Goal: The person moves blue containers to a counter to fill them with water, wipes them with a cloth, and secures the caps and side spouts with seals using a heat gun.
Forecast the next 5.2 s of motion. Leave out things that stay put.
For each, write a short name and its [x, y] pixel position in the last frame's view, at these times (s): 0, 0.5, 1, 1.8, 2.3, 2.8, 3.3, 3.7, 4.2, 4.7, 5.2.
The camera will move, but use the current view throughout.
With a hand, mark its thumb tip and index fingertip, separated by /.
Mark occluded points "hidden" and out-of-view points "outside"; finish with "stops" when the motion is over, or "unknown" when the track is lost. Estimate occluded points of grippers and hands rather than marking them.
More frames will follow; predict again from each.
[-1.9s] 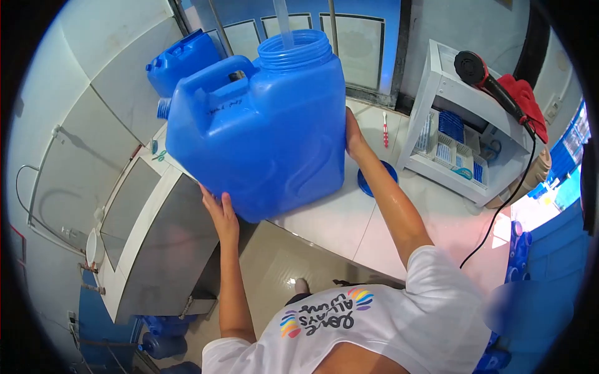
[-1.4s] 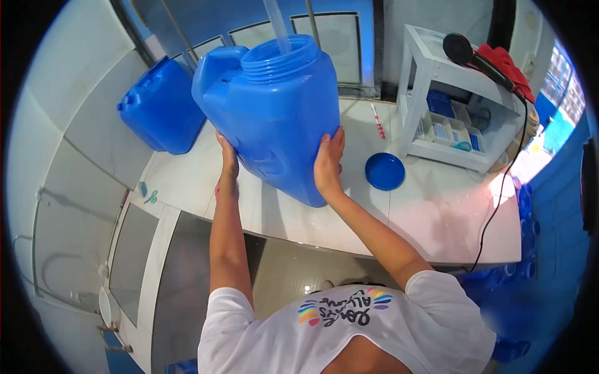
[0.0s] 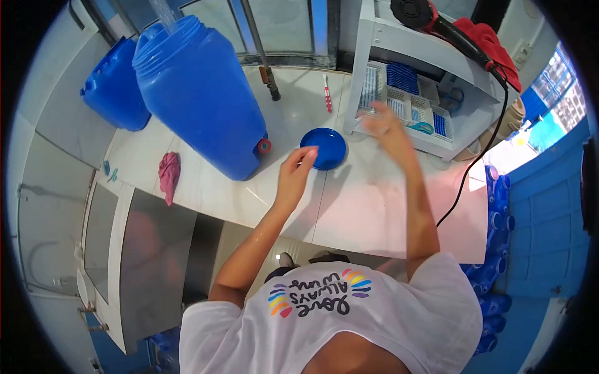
printed plastic shrink seal: hidden [288, 173] [280, 180] [262, 148] stops
red and black heat gun: [429, 19] [429, 19] [429, 19] [423, 14] [442, 4] [454, 138] [335, 150] [329, 140] [331, 147] [477, 41] [439, 20]
left hand: [312, 157]/[314, 151] [282, 169]/[285, 172] [273, 180]/[274, 186] [272, 154]/[270, 149] [280, 154]/[279, 150] [275, 167]/[270, 161] [259, 158]/[263, 149] [259, 159]/[262, 148] [258, 160]/[262, 149] [260, 160]/[266, 151] [182, 185]/[176, 178]
right hand: [370, 122]/[367, 119] [293, 165]/[294, 167] [286, 172]/[283, 171] [439, 17]/[444, 13] [443, 23]/[448, 19] [461, 167]/[445, 163] [334, 174]/[331, 171] [329, 160]/[328, 163] [333, 169]/[330, 169] [469, 70]/[465, 73] [446, 27]/[444, 16]

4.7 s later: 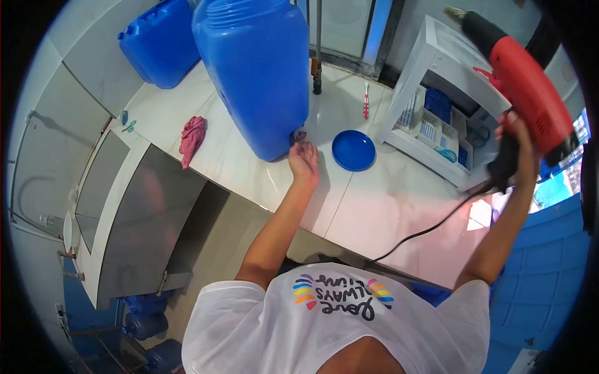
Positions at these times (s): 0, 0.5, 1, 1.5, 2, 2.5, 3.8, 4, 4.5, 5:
red and black heat gun: [519, 92] [486, 62] [477, 60] stops
pink cloth: [193, 138] [193, 138] [194, 140] [121, 170] [127, 208] [158, 208] [102, 179] [106, 179] [125, 199] [132, 170]
left hand: [295, 145]/[302, 138] [209, 150]/[205, 140] [192, 120]/[192, 120] [112, 166]/[114, 166] [137, 203]/[133, 208] [170, 201]/[172, 197] [99, 187]/[100, 189] [90, 189]/[95, 184] [109, 233]/[124, 219] [103, 201]/[117, 194]
right hand: [510, 114]/[504, 115] [492, 70]/[493, 60] [211, 163]/[211, 141] [119, 160]/[121, 160] [124, 215]/[122, 217] [147, 209]/[150, 209] [100, 156]/[101, 154] [94, 143]/[97, 139] [122, 155]/[123, 158] [126, 121]/[128, 122]

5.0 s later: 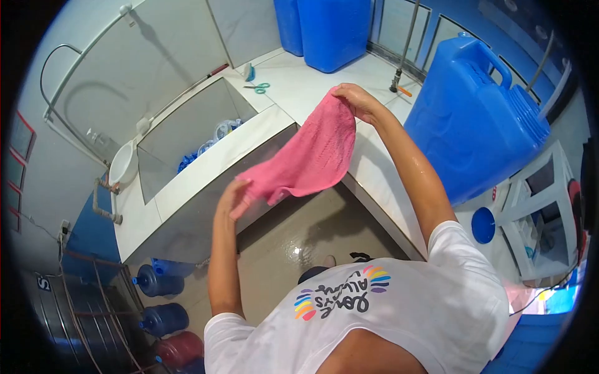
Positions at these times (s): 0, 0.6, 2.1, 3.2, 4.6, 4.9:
pink cloth: [309, 154] [314, 138] [468, 92] [455, 58] [516, 171] [523, 174]
left hand: [234, 168]/[254, 166] [244, 156]/[246, 147] [478, 91]/[478, 71] [463, 47]/[460, 41] [526, 175]/[538, 159] [534, 183]/[544, 164]
right hand: [332, 92]/[330, 94] [384, 105]/[380, 100] [520, 169]/[517, 158] [519, 172]/[515, 160] [519, 171]/[513, 155] [549, 208]/[552, 187]

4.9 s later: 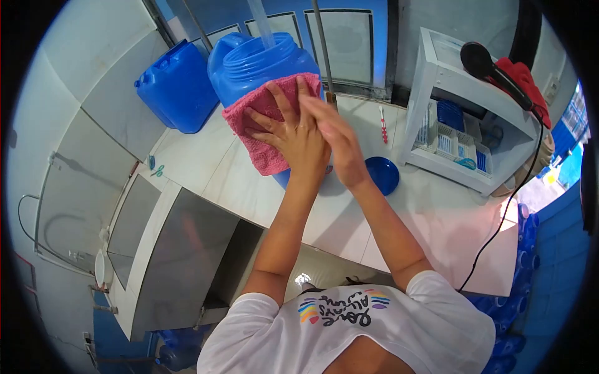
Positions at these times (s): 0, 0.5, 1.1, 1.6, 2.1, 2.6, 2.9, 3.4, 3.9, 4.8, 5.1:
pink cloth: [271, 120] [295, 104] [335, 108] [288, 64] [255, 38] [302, 89] [335, 131] [333, 139] [309, 152] [282, 100] [284, 100]
left hand: [317, 108]/[300, 81] [269, 145]/[242, 125] [299, 146]/[245, 132] [299, 147]/[245, 133] [299, 151]/[246, 135] [300, 151]/[246, 137] [301, 147]/[246, 134] [302, 147]/[247, 132] [274, 153]/[245, 135] [272, 153]/[249, 128] [257, 171]/[235, 149]
right hand: [334, 118]/[323, 92] [273, 107]/[307, 63] [319, 85]/[311, 78] [275, 44]/[264, 43] [247, 46]/[244, 30] [270, 58]/[258, 64] [320, 101]/[309, 103] [334, 114]/[315, 119] [289, 154]/[311, 134] [263, 122]/[255, 101] [272, 116]/[265, 93]

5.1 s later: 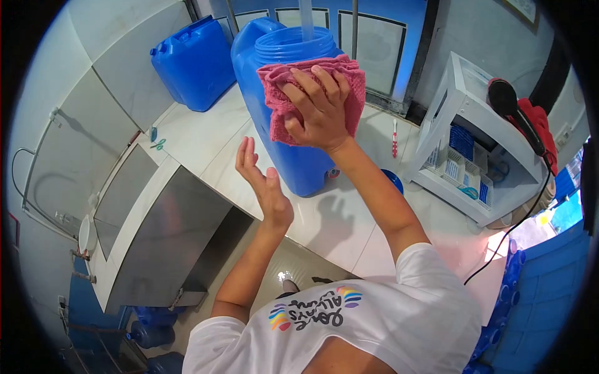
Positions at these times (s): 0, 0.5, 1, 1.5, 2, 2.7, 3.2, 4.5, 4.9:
pink cloth: [312, 98] [352, 74] [291, 134] [252, 104] [237, 63] [251, 109] [225, 64] [260, 85] [260, 117]
left hand: [271, 167]/[250, 139] [300, 153]/[276, 131] [281, 182]/[264, 154] [249, 100]/[235, 93] [232, 57]/[237, 52] [258, 101]/[267, 99] [232, 66]/[237, 56] [270, 70]/[283, 78] [260, 111]/[267, 110]
right hand: [296, 112]/[293, 86] [358, 66]/[344, 45] [269, 150]/[267, 126] [347, 127]/[352, 106] [337, 124]/[352, 110] [353, 146]/[360, 137] [349, 137]/[357, 127] [354, 140]/[361, 128] [339, 132]/[348, 122]

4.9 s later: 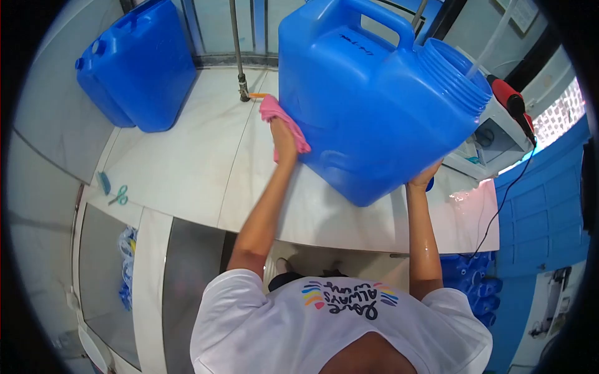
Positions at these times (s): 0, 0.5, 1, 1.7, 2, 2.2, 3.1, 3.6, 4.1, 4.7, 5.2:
pink cloth: [285, 124] [327, 166] [406, 166] [392, 155] [387, 151] [378, 170] [461, 213] [415, 207] [325, 199] [271, 185] [271, 185]
round blue screw lid: [430, 183] [430, 183] [430, 183] [430, 183] [430, 183] [430, 183] [433, 178] [243, 314] [227, 350] [297, 273] [378, 232]
left hand: [287, 117]/[291, 113] [365, 174]/[345, 163] [454, 181]/[461, 160] unknown
right hand: [437, 148]/[432, 134] [457, 157]/[453, 132] [471, 180]/[454, 155] [387, 78]/[361, 82] [420, 129]/[399, 135] [421, 157]/[405, 152] [485, 209]/[481, 201] [445, 200]/[437, 195] [362, 224]/[355, 212] [316, 251]/[315, 252] [403, 224]/[401, 217]

